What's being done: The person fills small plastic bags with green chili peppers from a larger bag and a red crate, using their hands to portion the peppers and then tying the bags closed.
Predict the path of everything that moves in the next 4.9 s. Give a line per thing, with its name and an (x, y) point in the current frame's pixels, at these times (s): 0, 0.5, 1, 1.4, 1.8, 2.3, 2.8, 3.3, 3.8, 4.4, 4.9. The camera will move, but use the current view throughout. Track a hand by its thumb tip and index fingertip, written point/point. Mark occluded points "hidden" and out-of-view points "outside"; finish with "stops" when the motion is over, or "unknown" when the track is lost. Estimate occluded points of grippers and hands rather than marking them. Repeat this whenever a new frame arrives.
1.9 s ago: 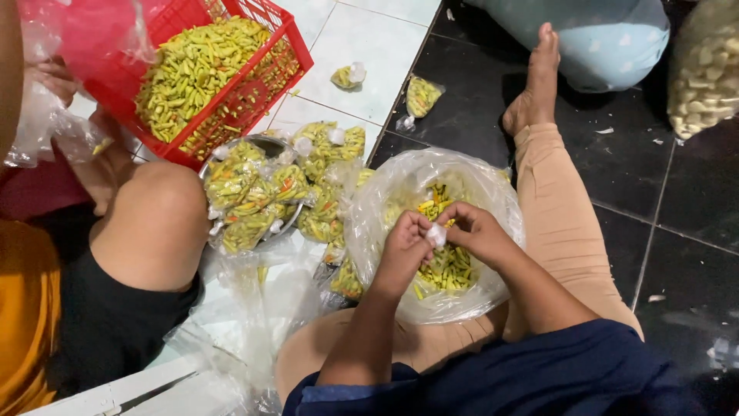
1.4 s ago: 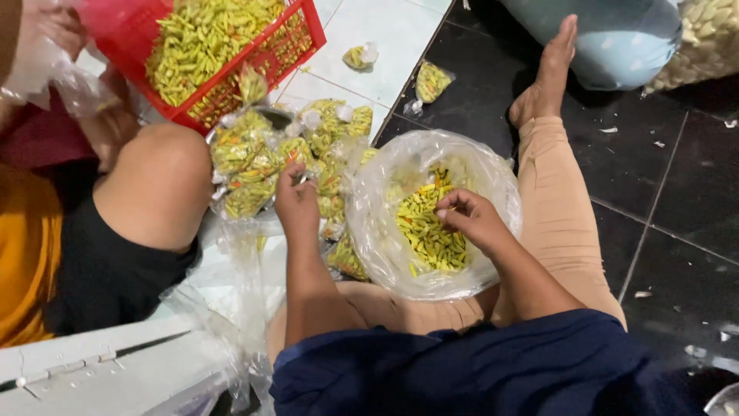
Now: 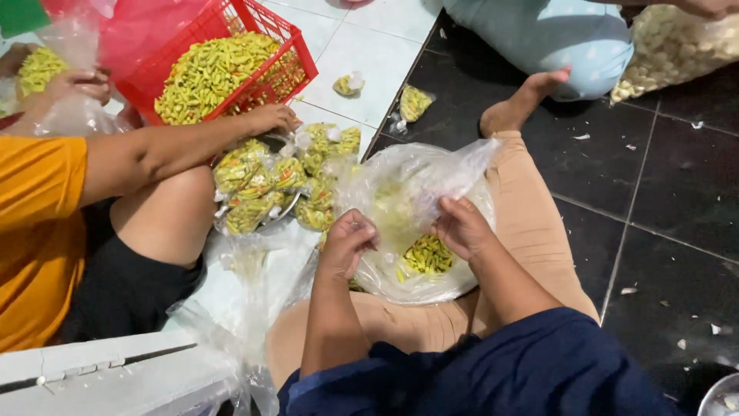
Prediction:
small clear plastic bag: (445, 185) (474, 195) (418, 229) (418, 228) (422, 232) (421, 233) (423, 235) (425, 228) (424, 228) (437, 236) (422, 234)
left hand: (374, 232)/(366, 229) (387, 218)/(379, 201) (408, 232)/(407, 229) (414, 235)/(411, 226) (415, 234)/(414, 231) (413, 230)/(414, 229) (414, 232)/(415, 229) (410, 235)/(413, 224) (418, 227)/(397, 245) (426, 235)/(419, 229) (404, 226)/(398, 221)
right hand: (445, 200)/(440, 198) (485, 187)/(471, 178) (415, 261)/(420, 218) (431, 228)/(428, 227) (430, 225)/(430, 228) (429, 239)/(431, 234) (429, 241)/(425, 230) (436, 238)/(438, 217) (436, 238)/(432, 229) (446, 234)/(449, 236) (447, 236)/(439, 229)

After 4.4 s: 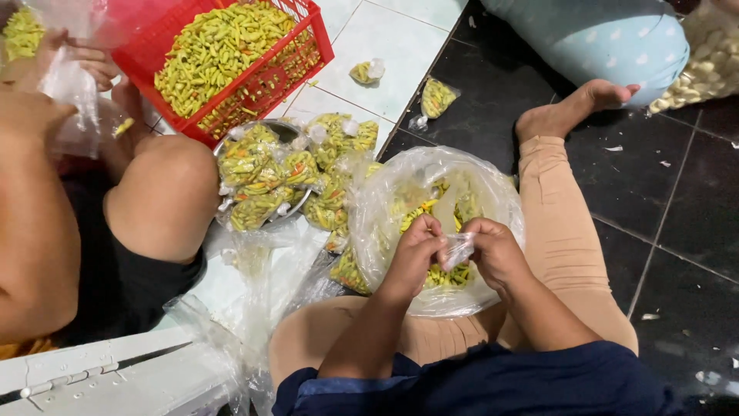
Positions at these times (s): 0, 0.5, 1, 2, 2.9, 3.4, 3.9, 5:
small clear plastic bag: (455, 240) (439, 237) (435, 231) (434, 234) (439, 236) (440, 231) (445, 235) (464, 238)
left hand: (443, 239)/(435, 231) (419, 227)/(414, 221) (411, 221)/(403, 218) (281, 215)/(223, 213) (462, 253)/(441, 219) (429, 241)/(430, 232) (429, 256)/(436, 220) (468, 283)/(460, 216)
right hand: (463, 239)/(467, 242) (466, 242)/(458, 234) (443, 246)/(445, 229) (450, 234)/(452, 233) (451, 241)/(462, 242) (447, 241)/(458, 245) (453, 230)/(465, 241) (474, 235)/(468, 227)

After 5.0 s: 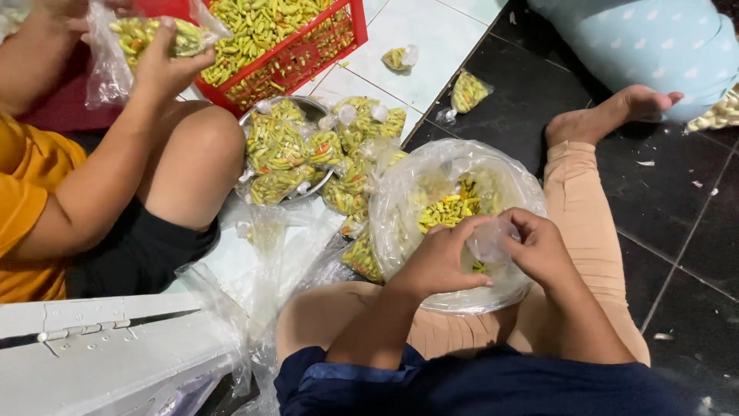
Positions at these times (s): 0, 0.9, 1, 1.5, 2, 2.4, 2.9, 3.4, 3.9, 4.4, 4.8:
small clear plastic bag: (490, 240) (479, 237) (474, 225) (434, 203) (438, 205) (420, 213) (432, 203) (447, 220) (459, 222) (485, 239) (501, 251)
handful of green chilies: hidden hidden hidden hidden hidden hidden (508, 228) (460, 212) (463, 218) hidden hidden
left hand: (489, 286)/(490, 218) (486, 278)/(472, 238) (481, 262)/(471, 228) (462, 233)/(437, 194) (464, 231)/(439, 196) (452, 221)/(425, 191) (457, 221)/(437, 194) (472, 237)/(457, 208) (481, 242)/(463, 210) (481, 244)/(474, 222) (512, 276)/(507, 235)
right hand: (499, 239)/(494, 230) (491, 228)/(491, 226) (489, 223)/(495, 199) (470, 250)/(465, 219) (448, 263)/(459, 234) (454, 273)/(453, 251) (503, 240)/(498, 221) (476, 226)/(456, 213) (516, 220)/(510, 203) (426, 238)/(419, 226) (360, 235)/(363, 239)

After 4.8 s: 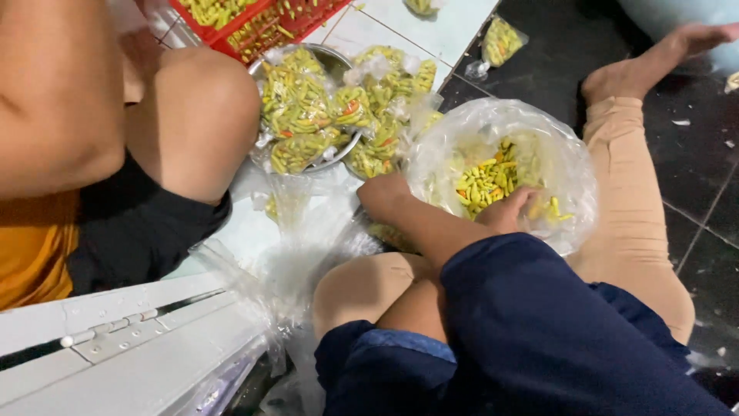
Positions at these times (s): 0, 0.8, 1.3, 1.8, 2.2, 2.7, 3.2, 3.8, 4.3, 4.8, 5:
small clear plastic bag: (538, 208) (513, 180) (517, 173) (459, 160) (433, 148) (413, 141) (408, 150) (429, 157) (449, 199) (430, 191) (435, 189)
large clear bag of chilies: (501, 179) (501, 179) (501, 179) (501, 179) (499, 184) (486, 181) (493, 217) (488, 223) (502, 234) (490, 221) (491, 219)
single green chili: hidden (360, 211) (564, 166) hidden hidden hidden hidden hidden hidden hidden hidden
left hand: (550, 235)/(544, 190) (530, 198)/(532, 174) (522, 189)/(512, 153) (493, 178)/(471, 150) (471, 163)/(450, 145) (448, 150)/(420, 139) (428, 166)/(426, 172) (438, 170)/(434, 174) (449, 220)/(454, 206) (450, 207)/(427, 228) (449, 205)/(430, 224)
right hand: (376, 197)/(378, 201) (384, 221)/(389, 212) (569, 172)/(578, 155) (557, 175)/(556, 151) (562, 178)/(620, 128) (524, 154)/(550, 83) (489, 273)/(489, 258) (475, 296)/(470, 283) (486, 319)/(485, 287) (474, 232)/(468, 197) (477, 231)/(468, 194)

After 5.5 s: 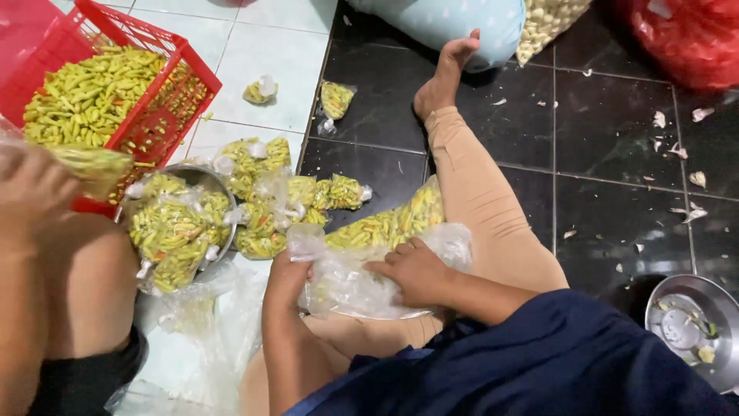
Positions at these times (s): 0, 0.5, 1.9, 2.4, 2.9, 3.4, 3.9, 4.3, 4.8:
small clear plastic bag: (305, 243) (301, 253) (366, 235) (358, 231) (374, 232) (370, 216) (375, 231) (381, 246) (376, 253)
large clear bag of chilies: (385, 254) (362, 237) (367, 225) stops
handful of green chilies: hidden hidden (366, 235) (358, 231) (381, 234) (370, 213) hidden hidden hidden
left hand: (313, 251)/(312, 265) (314, 236)/(328, 233) (383, 240)/(371, 220) (396, 241)/(375, 213) (397, 250)/(372, 213) (394, 247)/(369, 205) (363, 262)/(362, 229) (367, 236)/(383, 221) (360, 236)/(366, 250)
right hand: (396, 299)/(372, 265) (371, 200)/(349, 148) (370, 239)/(357, 228) (371, 227)/(349, 217) (403, 239)/(382, 228) (390, 225)/(378, 222) (397, 241)/(395, 240) (395, 255)/(398, 252) (384, 270)/(376, 235)

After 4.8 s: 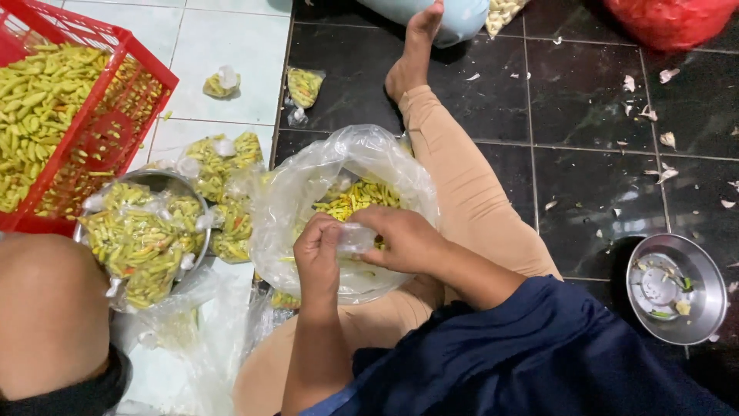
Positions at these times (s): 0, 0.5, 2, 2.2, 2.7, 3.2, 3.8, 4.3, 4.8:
left hand: (336, 223)/(345, 238) (331, 226)/(329, 226) (341, 246)/(322, 243) (329, 247)/(307, 246) (331, 250)/(308, 249) (322, 242)/(311, 228) (339, 239)/(326, 232) (367, 247)/(368, 236) (375, 248)/(372, 236)
right hand: (364, 257)/(353, 222) (372, 247)/(371, 236) (361, 261)/(346, 207) (366, 246)/(353, 232) (356, 259)/(350, 246) (364, 239)/(361, 224) (374, 240)/(369, 226) (385, 235)/(380, 213) (386, 228)/(381, 208)

